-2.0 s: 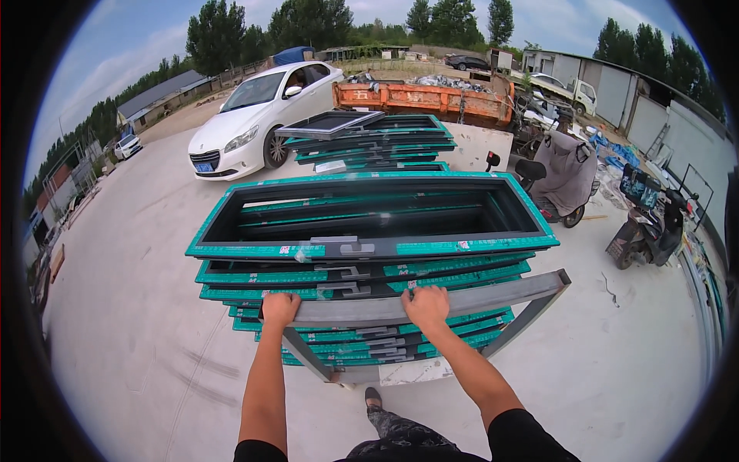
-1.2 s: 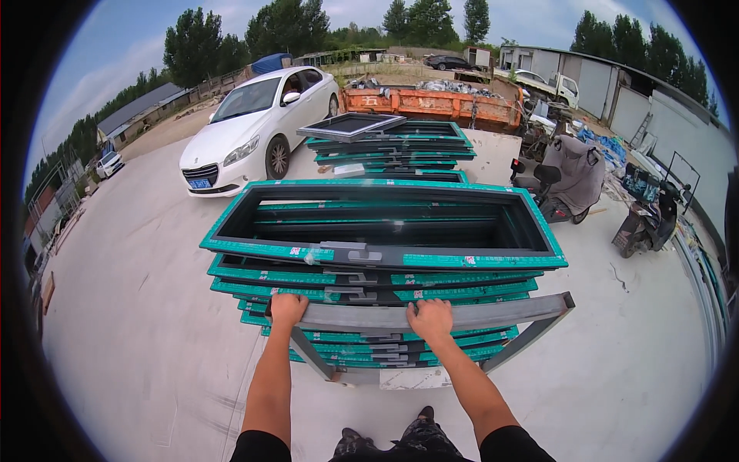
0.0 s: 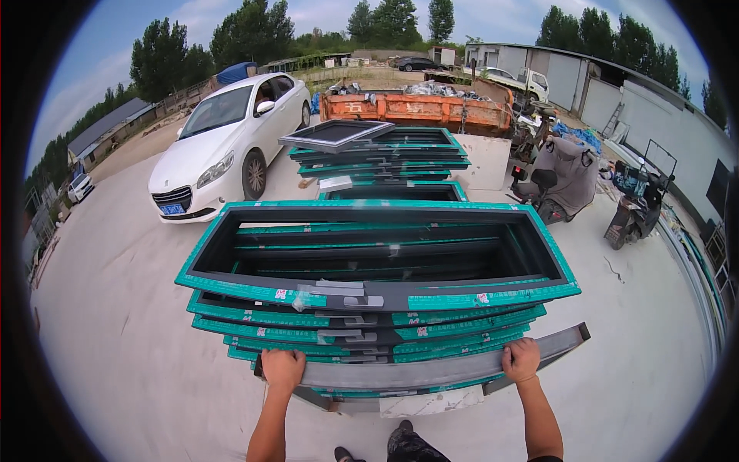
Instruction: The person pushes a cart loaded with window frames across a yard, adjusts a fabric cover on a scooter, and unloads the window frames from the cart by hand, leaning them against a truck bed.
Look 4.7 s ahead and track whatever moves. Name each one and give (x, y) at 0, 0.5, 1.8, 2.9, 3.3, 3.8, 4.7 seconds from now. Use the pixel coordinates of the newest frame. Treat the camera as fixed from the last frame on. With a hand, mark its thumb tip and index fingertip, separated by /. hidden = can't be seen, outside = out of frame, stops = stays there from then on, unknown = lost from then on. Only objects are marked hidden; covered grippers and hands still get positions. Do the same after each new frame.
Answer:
metal cart loaded with green window frames: (381, 310) (380, 304) (378, 305) (388, 255) stops
left hand: (296, 351)/(291, 361) (316, 351)/(310, 363) (340, 335)/(334, 335) (377, 341)/(374, 326) (466, 375)/(472, 360) (554, 402)/(559, 389) (578, 302)/(575, 298)
right hand: (507, 349)/(507, 349) (519, 335)/(518, 336) unknown

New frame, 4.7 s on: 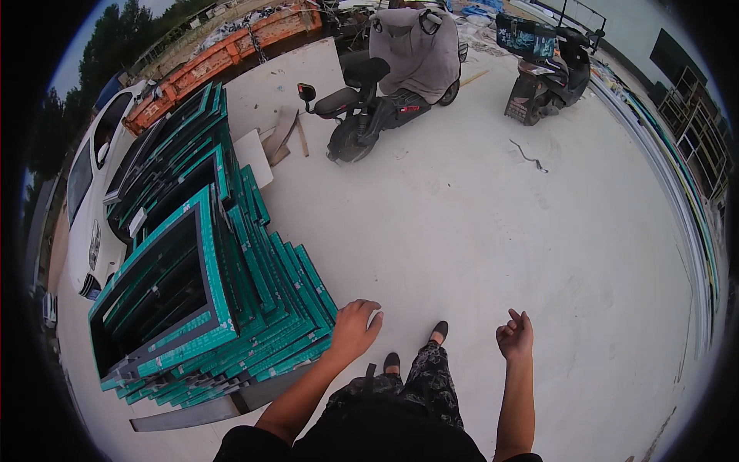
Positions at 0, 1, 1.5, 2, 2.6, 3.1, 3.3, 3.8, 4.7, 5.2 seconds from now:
electric scooter with gray fabric cover: (387, 87) (387, 87) (387, 87) (387, 87) (387, 87) (415, 69) (420, 78) (429, 76) (470, 50) (471, 50)
left hand: (379, 317)/(377, 309) (291, 213)/(290, 217) (291, 150)/(290, 153) (297, 110)/(297, 113) (345, 54)/(347, 56) (388, 36)/(388, 28) (383, 41)/(385, 33) (401, 29)/(400, 23) (447, 6)/outside outside
right hand: (525, 312)/(511, 311) (387, 185)/(386, 190) (391, 156)/(391, 158) (366, 138)/(365, 142) (366, 137)/(363, 145) (384, 126)/(388, 125) (395, 133)/(398, 135) (421, 127)/(421, 133) (430, 104)/(433, 108) (421, 95)/(423, 99)

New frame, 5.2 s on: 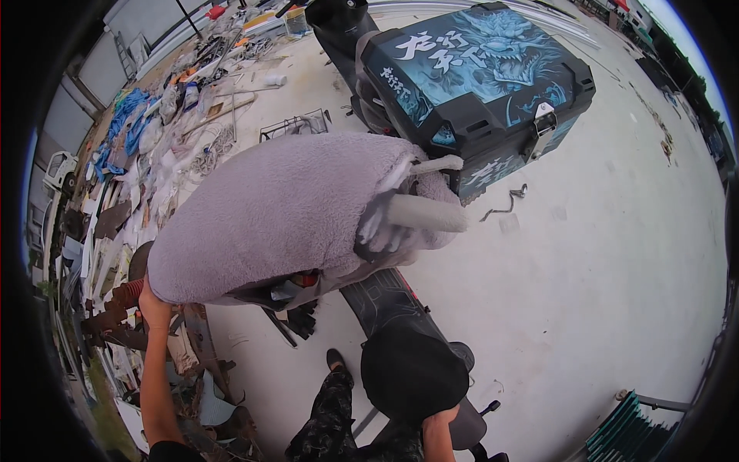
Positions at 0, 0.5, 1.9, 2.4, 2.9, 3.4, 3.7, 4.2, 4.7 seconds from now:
electric scooter with gray fabric cover: (358, 277) (358, 289) (367, 282) (399, 312) (441, 316) (447, 344) (445, 368) (478, 390) (493, 439)
left hand: (167, 286)/(150, 270) (186, 309)/(166, 294) (219, 318)/(205, 288) (266, 380)/(244, 345) (264, 358)/(253, 334) (324, 424)/(282, 406) outside outside outside
right hand: (455, 391)/(447, 381) (465, 396)/(457, 388) (484, 387)/(476, 395) (509, 412)/(500, 419) (512, 396)/(500, 403) (520, 423)/(507, 425) (525, 436)/(517, 435) (535, 459)/(525, 449) unknown

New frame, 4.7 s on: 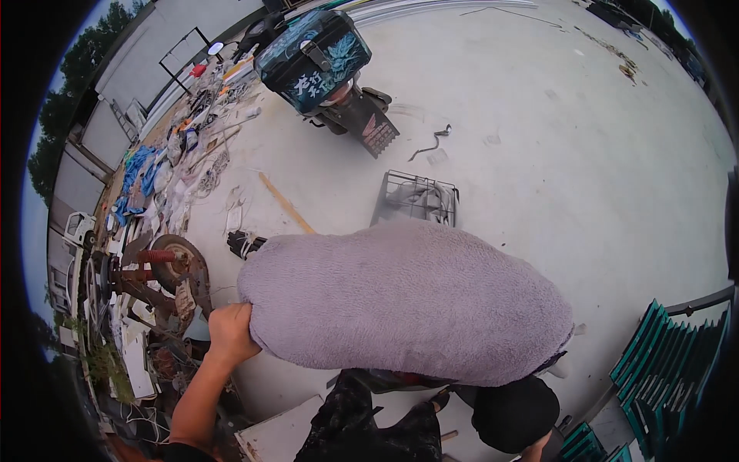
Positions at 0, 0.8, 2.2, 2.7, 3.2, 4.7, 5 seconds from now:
electric scooter with gray fabric cover: (427, 335) (447, 219) (486, 46) (480, 57) (484, 67) (445, 16) (441, 5)
left hand: (261, 329)/(250, 318) (335, 131)/(338, 108) (471, 31)/(466, 24) (440, 21)/(433, 16) (455, 50)/(444, 45) outside outside

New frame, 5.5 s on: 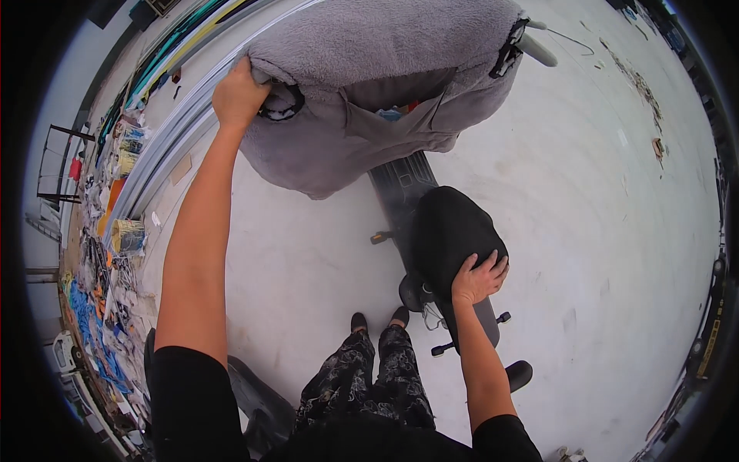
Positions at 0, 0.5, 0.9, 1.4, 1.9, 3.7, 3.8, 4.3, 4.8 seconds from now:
electric scooter with gray fabric cover: (404, 162) (411, 149) (408, 143) (425, 123) (516, 215) hidden hidden hidden hidden
left hand: (268, 81)/(253, 70) (254, 74)/(236, 52) (249, 84)/(230, 59) (297, 27)/(275, 22) (518, 283)/(518, 284) (567, 332)/(564, 331) (568, 351)/(564, 349) (561, 404)/(560, 401) (547, 409)/(546, 407)
right hand: (475, 258)/(497, 254) (468, 256)/(490, 251) (458, 256)/(481, 252) (424, 246)/(433, 242) (402, 345)/(396, 341) (479, 418)/(479, 414) (473, 404)/(471, 401) (463, 374)/(462, 372) outside

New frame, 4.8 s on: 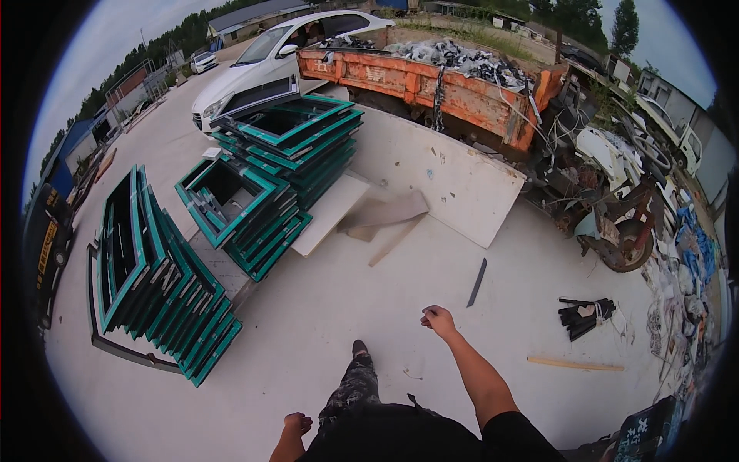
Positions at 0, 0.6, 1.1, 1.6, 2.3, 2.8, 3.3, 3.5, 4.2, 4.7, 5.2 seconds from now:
left hand: (299, 413)/(302, 412) (288, 298)/(289, 299) (301, 283)/(303, 285) (312, 325)/(313, 328) (316, 268)/(317, 275) (319, 252)/(320, 257) (316, 167)/(315, 161) (306, 166)/(299, 160) (334, 190)/(327, 190) (341, 184)/(336, 187) (338, 179)/(335, 182)
right hand: (426, 311)/(424, 312) (450, 391)/(448, 393) (481, 128)/(483, 123) (465, 99)/(478, 101) (463, 78)/(476, 77) (452, 80)/(468, 81) (482, 107)/(494, 100) (501, 124)/(511, 115) (561, 144)/(570, 137) (549, 141)/(558, 136) (525, 138)/(535, 132)

